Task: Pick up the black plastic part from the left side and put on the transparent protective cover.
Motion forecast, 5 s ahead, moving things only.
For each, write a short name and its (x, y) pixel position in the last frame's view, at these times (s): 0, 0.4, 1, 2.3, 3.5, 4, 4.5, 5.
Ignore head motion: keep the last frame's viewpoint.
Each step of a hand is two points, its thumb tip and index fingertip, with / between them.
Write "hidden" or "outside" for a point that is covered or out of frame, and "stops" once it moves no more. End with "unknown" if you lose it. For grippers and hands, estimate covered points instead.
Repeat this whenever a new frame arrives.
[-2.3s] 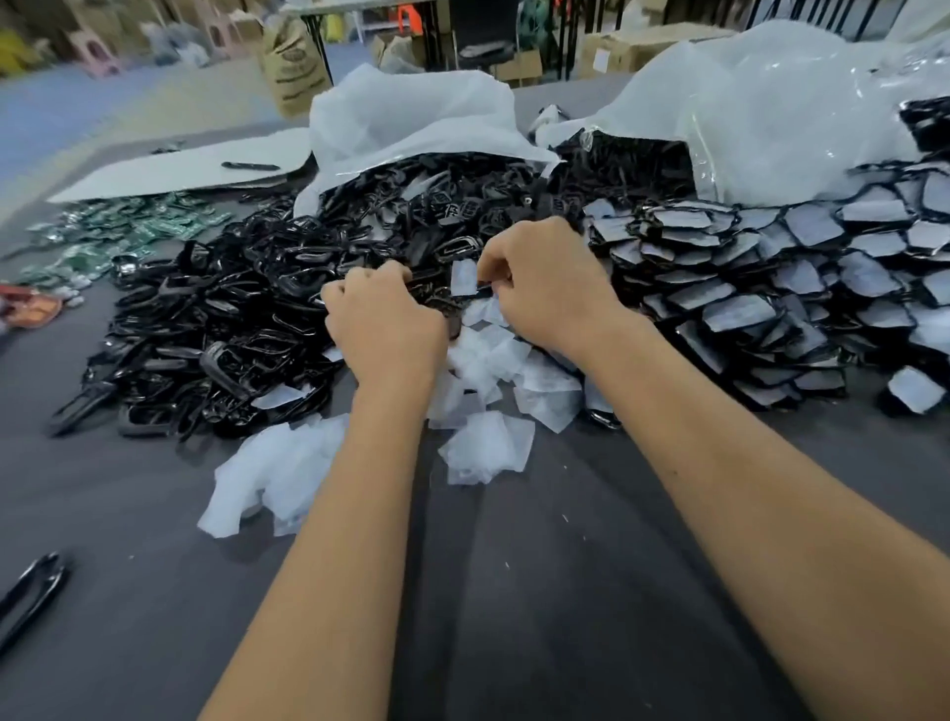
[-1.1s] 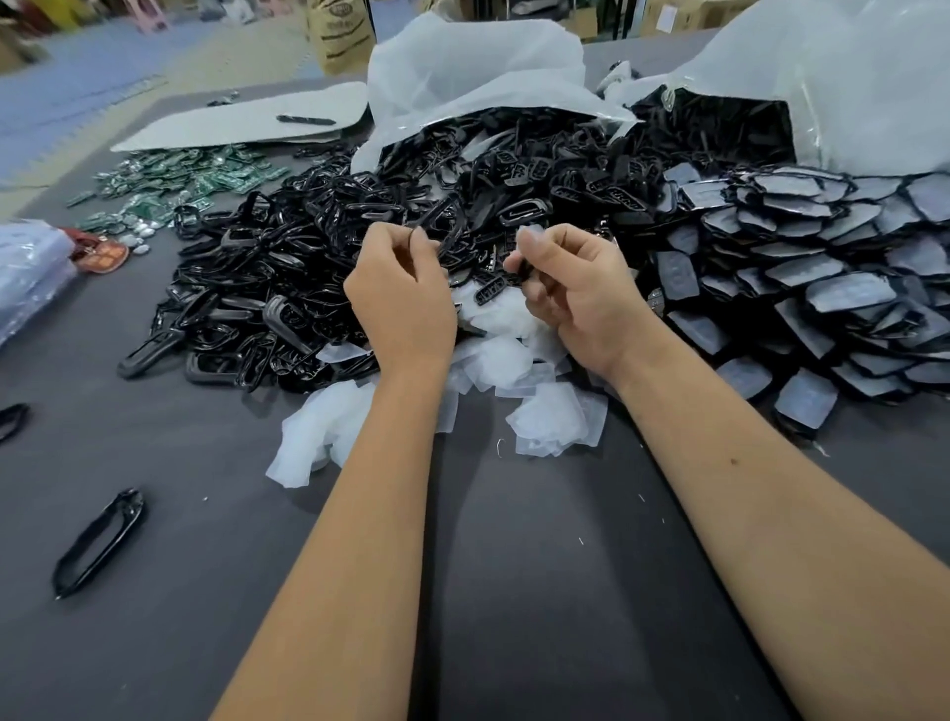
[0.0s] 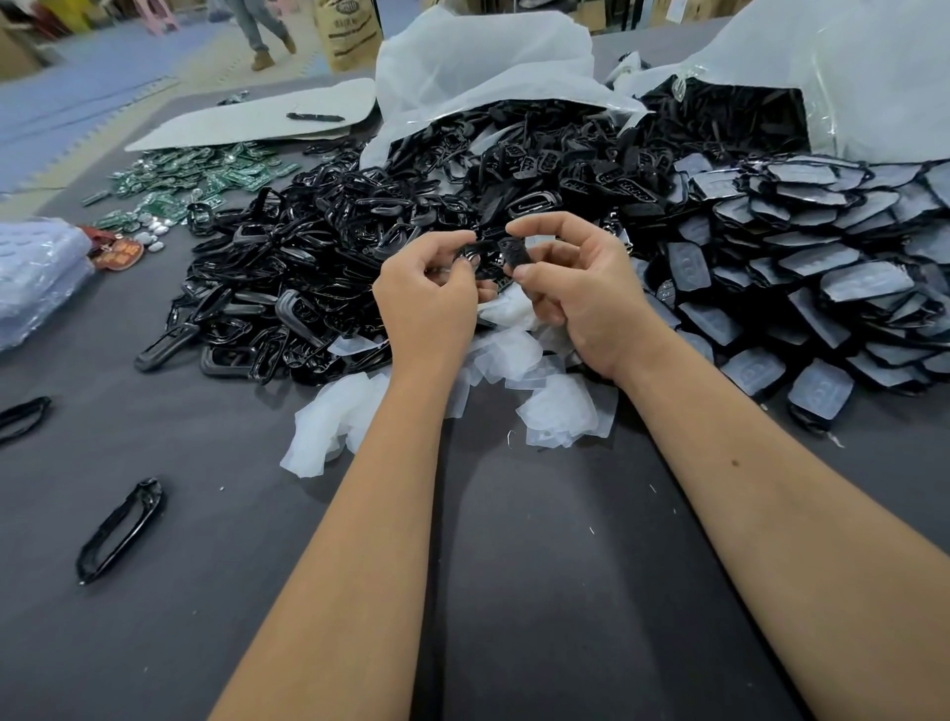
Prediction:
black plastic shell frame: (472, 259) (488, 257) (493, 271) (477, 252) (462, 257) (485, 260) (483, 267) (487, 273)
small black button insert: (515, 254) (521, 268) (500, 272) (489, 250) (471, 256) (493, 260) hidden hidden
translucent protective cover: hidden hidden hidden hidden (504, 240) (517, 235) (511, 251) (492, 270)
left hand: (451, 269)/(472, 242) (470, 275)/(482, 252) (474, 271)/(489, 256) (469, 266)/(465, 251) (457, 269)/(456, 240) (469, 275)/(475, 247) (469, 275)/(485, 248) (460, 263)/(499, 250)
right hand: (521, 277)/(512, 240) (525, 257)/(528, 242) (515, 266)/(531, 265) (494, 273)/(537, 257) (509, 256)/(521, 253) (529, 240)/(514, 228) (518, 254)/(526, 236) (503, 264)/(523, 260)

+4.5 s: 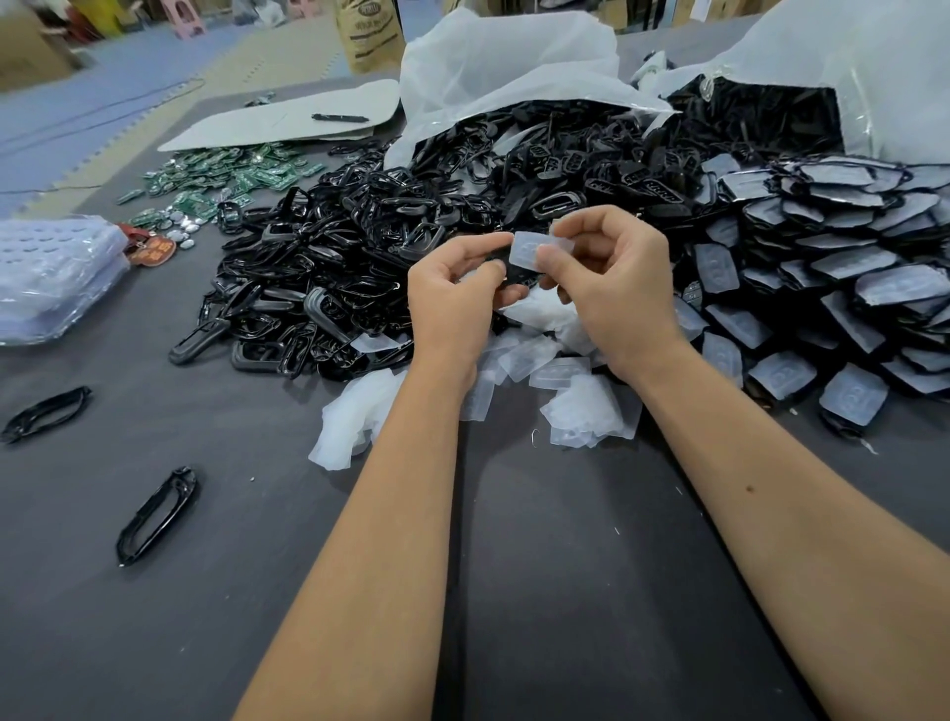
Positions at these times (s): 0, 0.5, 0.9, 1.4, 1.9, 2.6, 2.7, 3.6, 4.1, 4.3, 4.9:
black plastic shell frame: (508, 266) (512, 272) (519, 268) (518, 272) (525, 273) stops
translucent protective cover: (537, 251) (517, 269) (522, 265) (521, 269) (528, 273) stops
left hand: (493, 275)/(510, 248) (486, 262)/(524, 250) (512, 269)/(528, 246) (513, 270)/(525, 247) (515, 274)/(527, 256) (520, 266)/(525, 247) (523, 273)/(525, 246) (520, 272)/(522, 251) (525, 268)/(522, 257) (521, 268)/(515, 258) (527, 275)/(524, 263)
right hand: (544, 254)/(553, 236) (529, 264)/(549, 260) (535, 255)/(550, 261) (531, 262)/(544, 264) (541, 253)/(557, 262) (554, 246)/(553, 253) (552, 248)/(552, 251) (553, 254)/(549, 243) (559, 257)/(555, 249) (571, 252)/(571, 239) (552, 260)/(555, 258)

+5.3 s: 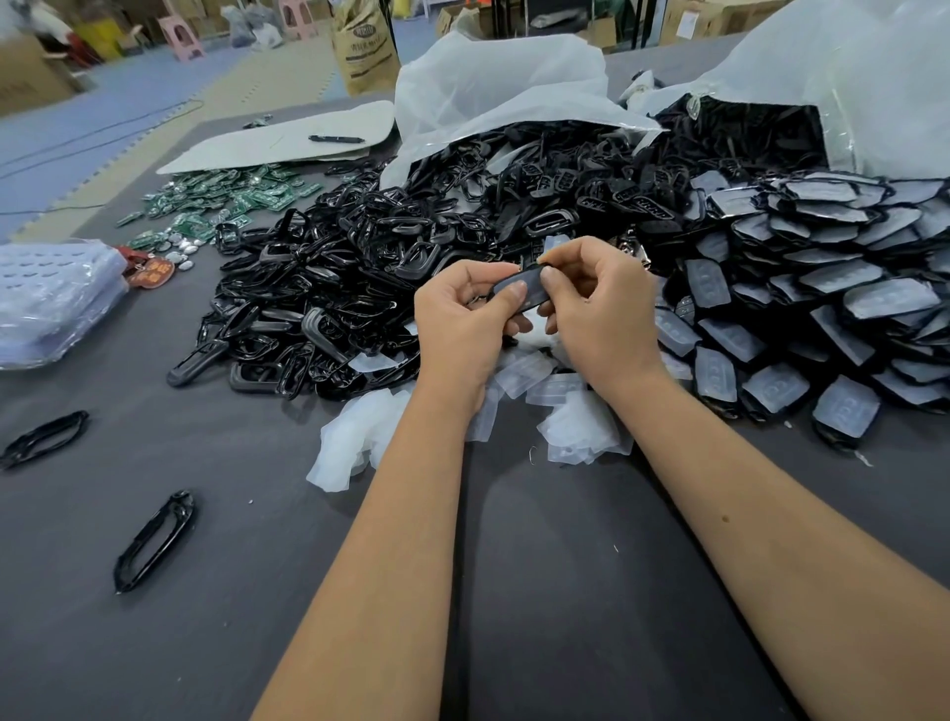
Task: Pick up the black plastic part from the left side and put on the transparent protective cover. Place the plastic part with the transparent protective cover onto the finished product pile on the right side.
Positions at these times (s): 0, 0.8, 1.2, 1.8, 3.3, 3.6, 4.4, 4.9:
black plastic shell frame: (520, 288) (491, 276) (502, 265) (503, 276) hidden hidden hidden hidden
small black button insert: hidden hidden hidden hidden hidden hidden (591, 240) (545, 278)
left hand: (516, 294)/(515, 281) (454, 242)/(484, 274) (481, 265)/(496, 268) (481, 270)/(497, 282) (714, 240)/(727, 229) (544, 274)/(550, 247) (533, 252)/(527, 224) (497, 241)/(481, 280)
right hand: (551, 272)/(544, 271) (517, 288)/(512, 276) (527, 280)/(512, 271) (526, 301)/(523, 261) (891, 199)/(813, 168) (652, 243)/(599, 230) (599, 259)/(586, 223) (549, 297)/(557, 290)

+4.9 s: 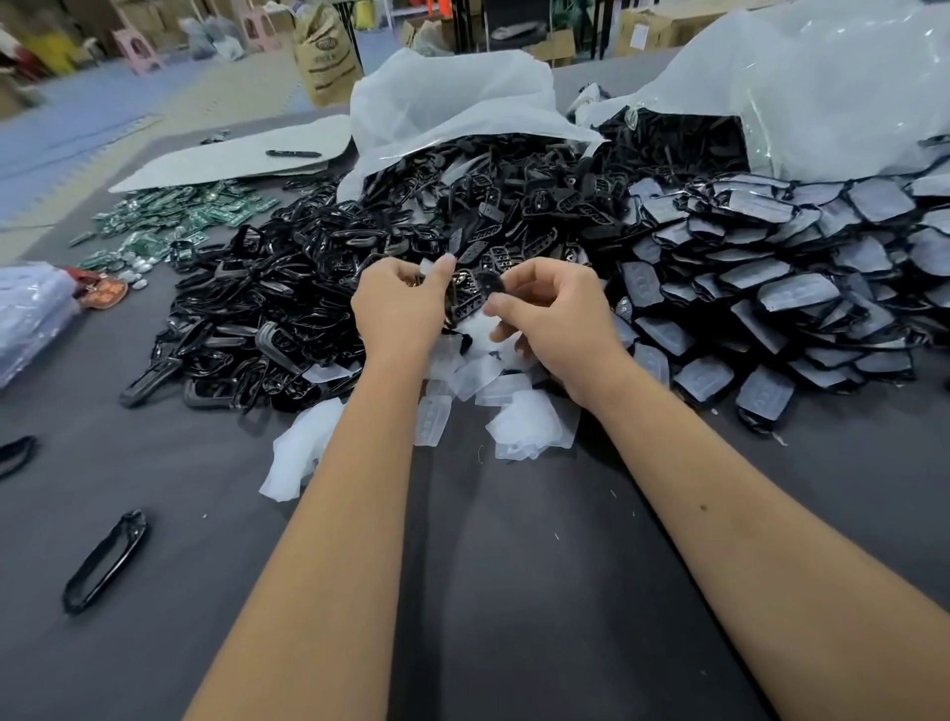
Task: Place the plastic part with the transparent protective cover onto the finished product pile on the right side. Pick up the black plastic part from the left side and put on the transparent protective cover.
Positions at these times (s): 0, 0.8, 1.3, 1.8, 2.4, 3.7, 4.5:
black plastic shell frame: (444, 291) (466, 299) (472, 296) (472, 309) (485, 296) (452, 293) (442, 293)
small black button insert: (488, 284) (491, 298) (491, 282) (476, 309) (488, 296) (459, 293) (449, 291)
left hand: (444, 250)/(431, 288) (443, 309)/(459, 282) (439, 322)/(453, 295) (457, 315)/(467, 297) (476, 309)/(468, 298) (444, 304)/(435, 294) (433, 307)/(429, 287)
right hand: (494, 302)/(500, 295) (488, 305)/(496, 305) (509, 285)/(488, 268) (493, 296)/(495, 299) (486, 297)/(512, 297) (475, 305)/(509, 278) (482, 299)/(498, 296)

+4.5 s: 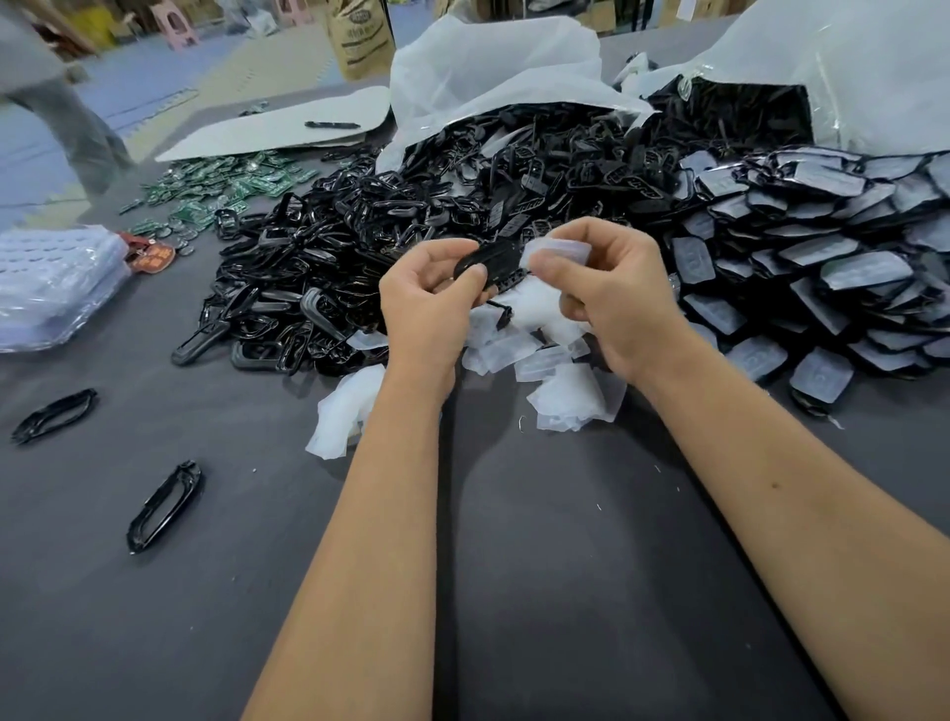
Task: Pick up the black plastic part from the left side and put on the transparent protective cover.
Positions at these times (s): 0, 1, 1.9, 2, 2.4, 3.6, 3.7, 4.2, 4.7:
black plastic shell frame: (487, 263) (513, 274) (525, 278) (524, 280) (525, 274) stops
translucent protective cover: (554, 253) (525, 270) (529, 275) stops
left hand: (478, 277)/(475, 256) (517, 278)/(511, 256) (522, 281)/(526, 258) (518, 281)/(525, 261) (512, 279)/(519, 258) (519, 288)/(521, 265) (519, 288)/(520, 266) (522, 279)/(527, 259) (518, 281)/(517, 268)
right hand: (530, 269)/(547, 265) (543, 268)/(551, 266) (548, 255)/(562, 267) (547, 257)/(562, 269) (542, 260)/(567, 259) (555, 270)/(539, 270) (549, 274)/(536, 271) (546, 265)/(537, 263) (556, 261)/(534, 250)

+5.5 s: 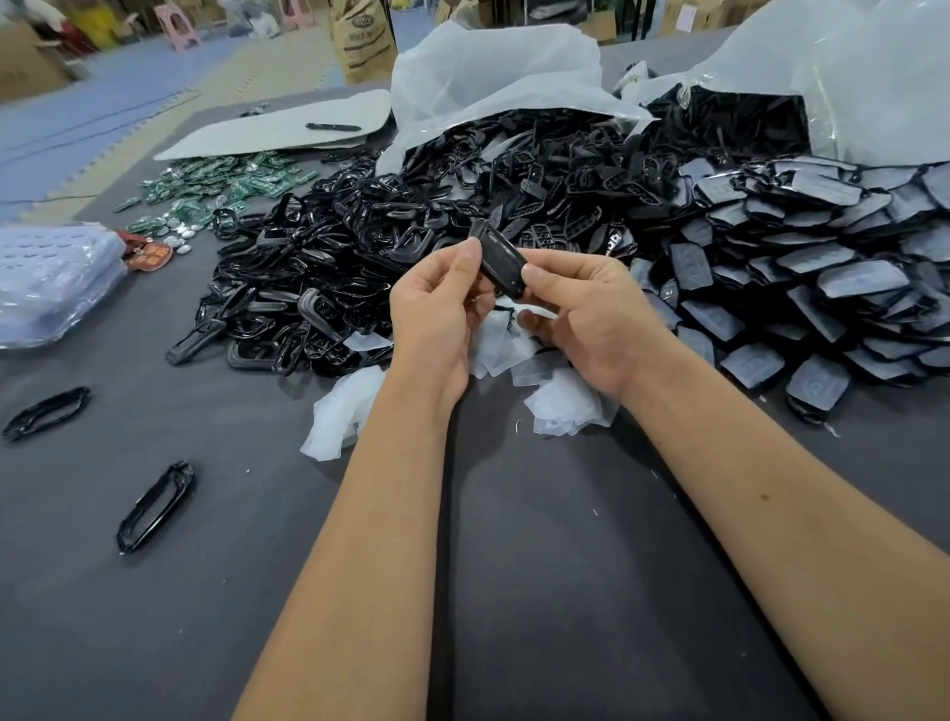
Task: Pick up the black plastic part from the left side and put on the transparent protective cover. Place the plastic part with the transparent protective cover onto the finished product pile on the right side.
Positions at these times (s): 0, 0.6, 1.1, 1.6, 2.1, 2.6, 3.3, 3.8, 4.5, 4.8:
black plastic shell frame: (500, 259) (498, 264) (500, 265) (524, 244) (754, 171) (803, 210) hidden hidden hidden hidden
small black button insert: (503, 262) (501, 267) (503, 267) (527, 247) hidden hidden hidden hidden hidden hidden
small black button insert: hidden hidden hidden hidden hidden hidden hidden (499, 277) (567, 263) (572, 265)
left hand: (475, 250)/(489, 259) (476, 252)/(488, 268) (475, 250)/(487, 274) (503, 235)/(518, 250) (702, 205)/(717, 151) (775, 220)/(771, 179) (453, 280)/(454, 256) (421, 300)/(435, 302) (448, 251)/(453, 251) (473, 254)/(476, 224)
right hand: (521, 278)/(502, 261) (522, 280)/(519, 265) (524, 278)/(527, 253) (552, 263)/(557, 225) (804, 187)/(777, 153) (857, 208)/(824, 196) (537, 268)/(515, 240) (512, 277)/(507, 275) (542, 270)/(581, 294) (556, 266)/(566, 258)

